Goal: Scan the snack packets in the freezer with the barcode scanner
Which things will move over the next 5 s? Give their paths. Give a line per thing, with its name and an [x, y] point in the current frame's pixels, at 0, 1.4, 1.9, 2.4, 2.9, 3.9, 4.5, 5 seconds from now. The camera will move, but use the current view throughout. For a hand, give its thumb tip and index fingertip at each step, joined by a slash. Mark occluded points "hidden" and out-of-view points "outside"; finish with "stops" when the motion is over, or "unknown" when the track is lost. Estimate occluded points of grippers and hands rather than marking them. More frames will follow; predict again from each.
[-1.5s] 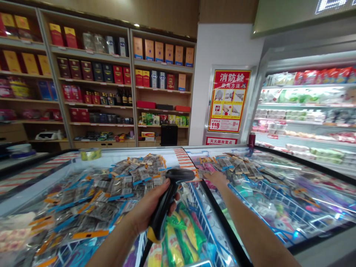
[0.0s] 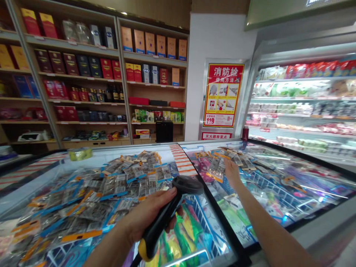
black and yellow barcode scanner: [166, 211] [163, 212] [159, 205] [142, 193] [151, 191] [156, 205] stops
clear snack packet with orange edge: [216, 169] [213, 169] [211, 171] [168, 174] hidden hidden hidden hidden
clear snack packet with orange edge: hidden hidden hidden hidden hidden [226, 161] [212, 178] [202, 179]
left hand: [176, 190]/[181, 204] [177, 189]/[179, 208] [169, 181]/[173, 197] [151, 171]/[155, 186] [157, 175]/[162, 192] [168, 183]/[171, 198] stops
right hand: [225, 158]/[220, 163] [220, 159]/[216, 163] [217, 163]/[213, 165] [189, 156]/[188, 155] [204, 161]/[201, 159] [228, 158]/[225, 157] [213, 173]/[211, 171] [207, 182]/[213, 184]

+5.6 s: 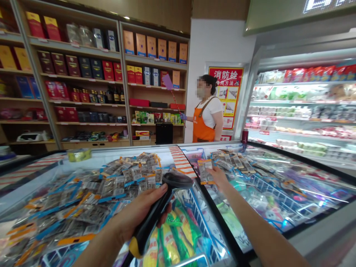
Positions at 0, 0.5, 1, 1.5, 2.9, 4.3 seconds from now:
black and yellow barcode scanner: [156, 209] [162, 211] [184, 183] [212, 171] [198, 187] [252, 168]
clear snack packet with orange edge: [206, 172] [204, 168] [198, 172] [191, 177] [133, 163] hidden
left hand: [168, 186]/[172, 201] [172, 187]/[176, 203] [185, 168]/[186, 173] [191, 179]/[187, 177] [134, 166]/[128, 160] [220, 168]/[217, 161]
right hand: [205, 168]/[204, 169] [206, 166]/[204, 161] [196, 170]/[188, 174] [214, 159]/[210, 163] [194, 171]/[192, 182] [253, 158]/[249, 162]

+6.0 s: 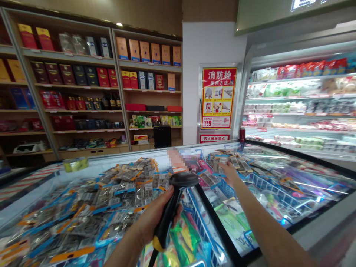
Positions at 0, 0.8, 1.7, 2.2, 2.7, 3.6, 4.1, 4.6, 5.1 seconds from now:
black and yellow barcode scanner: [170, 208] [176, 218] [178, 190] [187, 196] [191, 197] [194, 202] [196, 204] stops
left hand: [174, 187]/[183, 199] [180, 195]/[185, 212] [185, 171]/[190, 186] [193, 178]/[196, 192] [198, 178]/[199, 191] [199, 182]/[203, 198] [202, 185]/[204, 199] [204, 186]/[205, 200] [205, 186]/[206, 200]

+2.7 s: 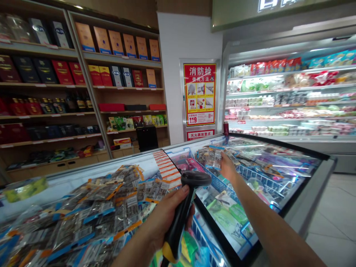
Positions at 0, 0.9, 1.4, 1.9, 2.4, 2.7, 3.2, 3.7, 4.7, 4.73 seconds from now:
black and yellow barcode scanner: [182, 211] [187, 216] [189, 218] [190, 219] [191, 220] [190, 219] [190, 221] [189, 221] [186, 222] [185, 223]
clear snack packet with blue edge: [214, 158] [214, 163] [214, 162] [214, 164] [214, 162] [213, 162] [212, 164] stops
left hand: [189, 186]/[191, 201] [190, 191]/[197, 208] [194, 193]/[197, 208] [196, 194]/[199, 210] [197, 194]/[200, 210] [195, 193]/[199, 210] [196, 194]/[201, 210] [194, 193]/[201, 211] [186, 187]/[199, 204] [186, 186]/[198, 205]
right hand: [219, 152]/[212, 150] [214, 165]/[213, 158] [217, 161]/[213, 156] [216, 161]/[212, 157] [215, 167]/[211, 158] [214, 170]/[211, 158] [214, 167]/[211, 158] [214, 164]/[212, 158] [213, 165]/[209, 159] [212, 165]/[209, 159]

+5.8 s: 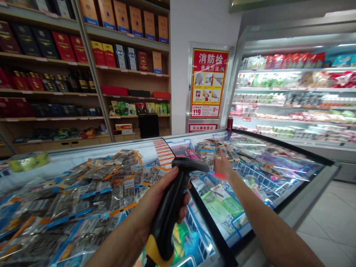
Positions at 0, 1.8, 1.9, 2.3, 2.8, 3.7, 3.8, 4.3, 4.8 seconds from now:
black and yellow barcode scanner: [171, 205] [13, 251] [21, 248] [132, 230] [166, 232] [173, 229] [175, 229] [174, 232] [177, 235]
clear snack packet with blue edge: [208, 160] [132, 184] [132, 184] hidden hidden hidden hidden hidden hidden
left hand: [180, 170]/[191, 186] [30, 209]/[48, 215] [36, 208]/[55, 213] [142, 190]/[152, 207] [173, 188]/[186, 209] [177, 185]/[191, 202] [179, 189]/[191, 205] [179, 191]/[194, 205] [184, 193]/[194, 209]

